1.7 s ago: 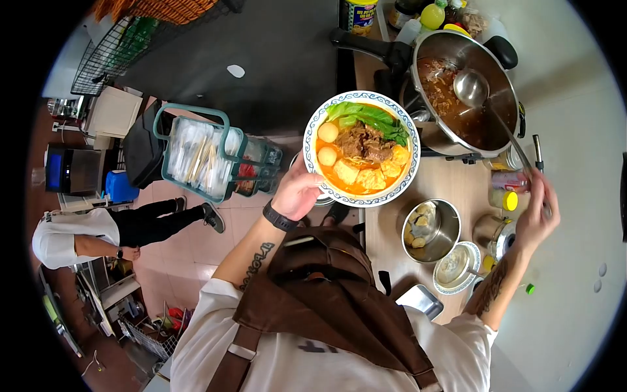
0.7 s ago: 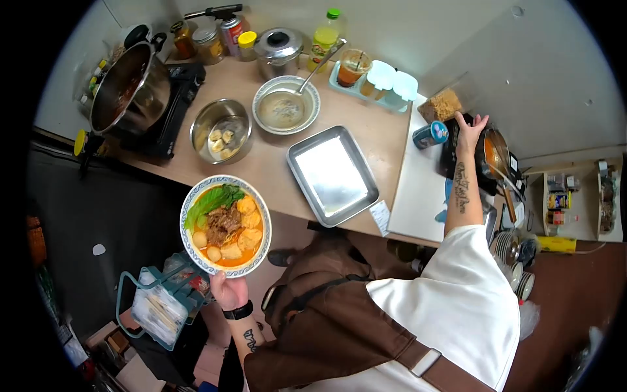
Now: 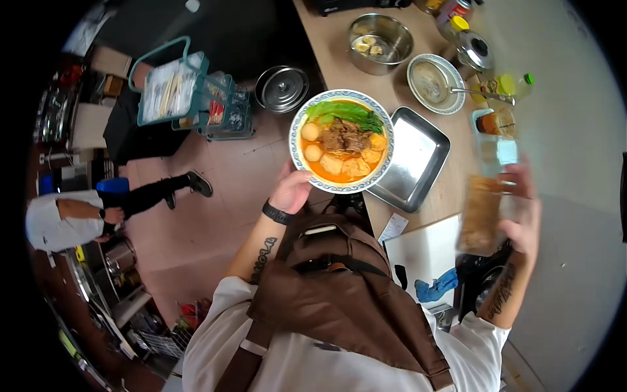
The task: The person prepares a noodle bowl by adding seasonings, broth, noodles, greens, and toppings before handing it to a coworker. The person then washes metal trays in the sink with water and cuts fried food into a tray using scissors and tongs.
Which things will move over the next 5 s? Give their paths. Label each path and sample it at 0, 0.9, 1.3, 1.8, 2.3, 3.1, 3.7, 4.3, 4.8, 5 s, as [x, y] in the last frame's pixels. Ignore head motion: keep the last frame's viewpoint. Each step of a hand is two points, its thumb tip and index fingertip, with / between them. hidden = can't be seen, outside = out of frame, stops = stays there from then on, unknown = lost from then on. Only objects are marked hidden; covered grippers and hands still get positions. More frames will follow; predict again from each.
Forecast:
blue-patterned bowl of noodle soup: [342, 141] [329, 150] [327, 150] [336, 148] [333, 138] [359, 145] [369, 143] [354, 143] [331, 144] [315, 141]
clear container of crispy topping: [487, 214] [395, 195] [397, 191] [404, 187] [544, 214] [513, 217] stops
blue can: [492, 225] [492, 225] [492, 225] [492, 225] [492, 225] [491, 221] [416, 129] [356, 135] [388, 150] [441, 172]
left hand: [308, 174]/[308, 144] [293, 180]/[296, 144] [290, 178]/[294, 141] [297, 176]/[302, 142] [306, 166]/[315, 136] [338, 170]/[346, 140] [325, 170]/[332, 135] [309, 177]/[313, 139] [285, 183]/[288, 147] [271, 187]/[269, 149]
right hand: [503, 222]/[523, 155] [374, 204]/[367, 117] [375, 206]/[373, 119] [399, 228]/[409, 135] [554, 235]/[579, 240] [483, 217]/[502, 222] [409, 144]/[381, 114] [387, 141]/[334, 108] [382, 177]/[419, 113] [451, 181]/[480, 152]

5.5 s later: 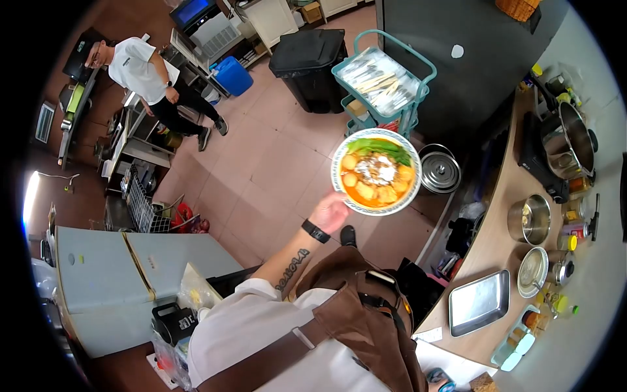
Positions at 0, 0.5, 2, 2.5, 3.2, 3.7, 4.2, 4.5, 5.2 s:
blue-patterned bowl of noodle soup: [376, 171] [294, 115] [247, 41] [248, 17] [248, 17] hidden hidden hidden hidden
blue can: [441, 380] hidden hidden hidden hidden [434, 391] stops
wrapped chopsticks packet: hidden hidden [367, 44] [242, 28] [219, 35] hidden hidden hidden hidden
rectangular steel tray: [479, 303] [479, 303] [479, 303] [479, 303] [479, 303] [479, 303] [479, 303] [477, 304] [249, 288]
rectangular steel tray: outside outside outside outside outside outside outside outside [189, 206]
left hand: [345, 193]/[354, 177] [268, 135]/[274, 126] [229, 44]/[237, 41] [221, 72]/[235, 71] [250, 109]/[255, 114] [288, 173]/[297, 169] [466, 273]/[473, 259] [472, 277]/[476, 271] [260, 270]/[264, 285]
right hand: [452, 374]/[453, 380] [439, 367]/[437, 369] [378, 53]/[379, 52] [265, 32]/[265, 31] [252, 43]/[258, 41] [301, 264]/[310, 266] outside [343, 386]/[346, 384] [191, 173]/[194, 179]

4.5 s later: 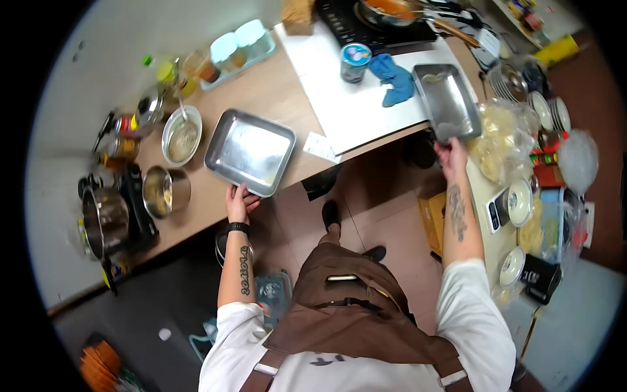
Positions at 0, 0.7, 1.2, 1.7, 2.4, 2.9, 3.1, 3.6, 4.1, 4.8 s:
rectangular steel tray: [250, 152] [441, 305] [465, 389] outside outside outside outside outside outside outside
rectangular steel tray: [447, 102] [447, 373] outside outside outside stops
left hand: [243, 186]/[238, 181] [420, 332]/[430, 317] [466, 390]/[471, 385] outside outside outside outside outside outside outside
right hand: [447, 138]/[443, 136] [421, 389]/[423, 383] outside outside outside outside outside outside outside outside

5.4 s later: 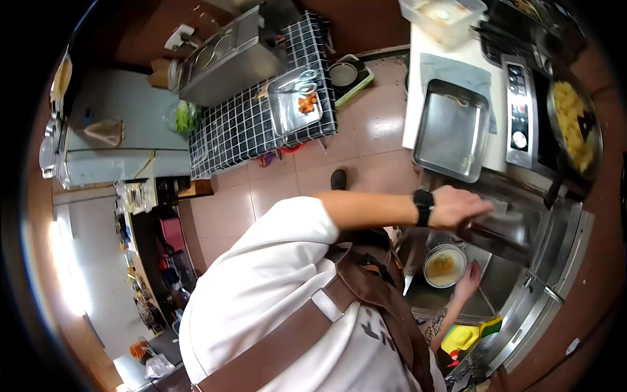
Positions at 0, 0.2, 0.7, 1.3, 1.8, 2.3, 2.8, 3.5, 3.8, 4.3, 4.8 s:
rectangular steel tray: [495, 232] [372, 151] [230, 138] [220, 131] stops
rectangular steel tray: [452, 130] [452, 130] [452, 130] [453, 137] [482, 255] [494, 258] [503, 261] [500, 244] [509, 250] [503, 239] [499, 257]
left hand: [465, 222]/[488, 207] [329, 158]/[333, 142] [214, 144]/[206, 144] [418, 146]/[420, 130] [463, 230]/[467, 225] [480, 238]/[497, 231] [477, 246]/[489, 234] [501, 239]/[510, 229] [496, 241]/[493, 234] [499, 236]/[522, 229] [499, 244]/[513, 255]
right hand: [470, 265]/[473, 261] [456, 229]/[462, 224] [466, 217]/[468, 217] [525, 282]/[532, 293] [492, 286]/[483, 276] [482, 286]/[480, 279] [503, 296]/[507, 292] [495, 270]/[494, 265] [509, 291]/[511, 288] [492, 251]/[490, 247] [530, 306]/[528, 289]

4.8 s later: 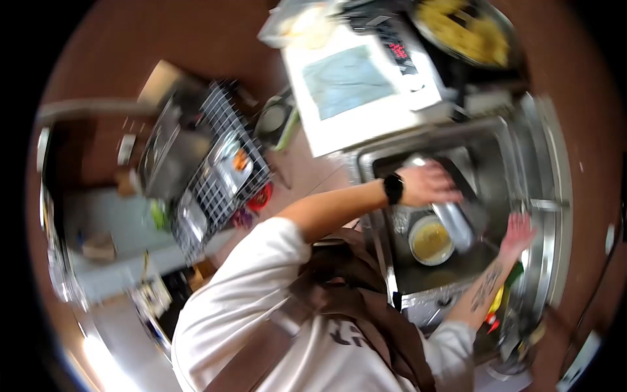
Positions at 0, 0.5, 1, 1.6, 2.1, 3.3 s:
rectangular steel tray: [451, 203] [322, 163] [201, 202] [206, 199] stops
metal tongs: hidden hidden [247, 180] [247, 180] [247, 180] outside
left hand: [438, 191]/[459, 192] [283, 188]/[278, 163] [193, 214]/[198, 214] [199, 214]/[196, 210] [194, 218]/[193, 215] [208, 173]/[209, 173]
right hand: [536, 229]/[526, 214] [428, 226]/[426, 224] [220, 132]/[225, 131] [188, 121]/[192, 123] [203, 156]/[211, 155] outside

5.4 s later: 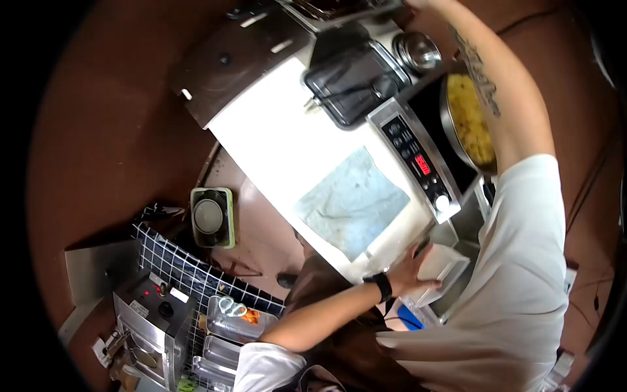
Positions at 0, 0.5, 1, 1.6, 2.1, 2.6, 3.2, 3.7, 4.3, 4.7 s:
metal tongs: hidden outside outside [248, 328] [252, 352] [256, 357] [259, 340] [243, 339] [233, 335] [241, 342]
translucent plastic tub: [436, 276] [407, 276] hidden hidden hidden hidden hidden hidden hidden hidden
fried chicken piece: hidden outside outside [233, 338] [238, 339] [238, 339] [233, 336] [225, 331] [225, 326] [228, 332]
light blue kitchen scissors: [228, 308] [228, 308] [228, 308] [228, 308] [228, 308] [228, 310] [251, 319] stops
left hand: [436, 286]/[429, 243] [291, 306]/[282, 281] [264, 349]/[256, 339] [273, 376]/[268, 369] [274, 364]/[275, 353] [271, 370]/[278, 366] [275, 355]/[284, 352] [257, 352]/[265, 350] [242, 351]/[249, 348] [249, 357]/[255, 354]
right hand: [402, 4]/[409, 1] outside outside/[373, 0] [263, 334]/[264, 328] [277, 368]/[272, 361] [229, 314]/[228, 311] [257, 330]/[260, 325] [256, 331]/[260, 331] [257, 325]/[261, 325] [254, 333]/[263, 329]

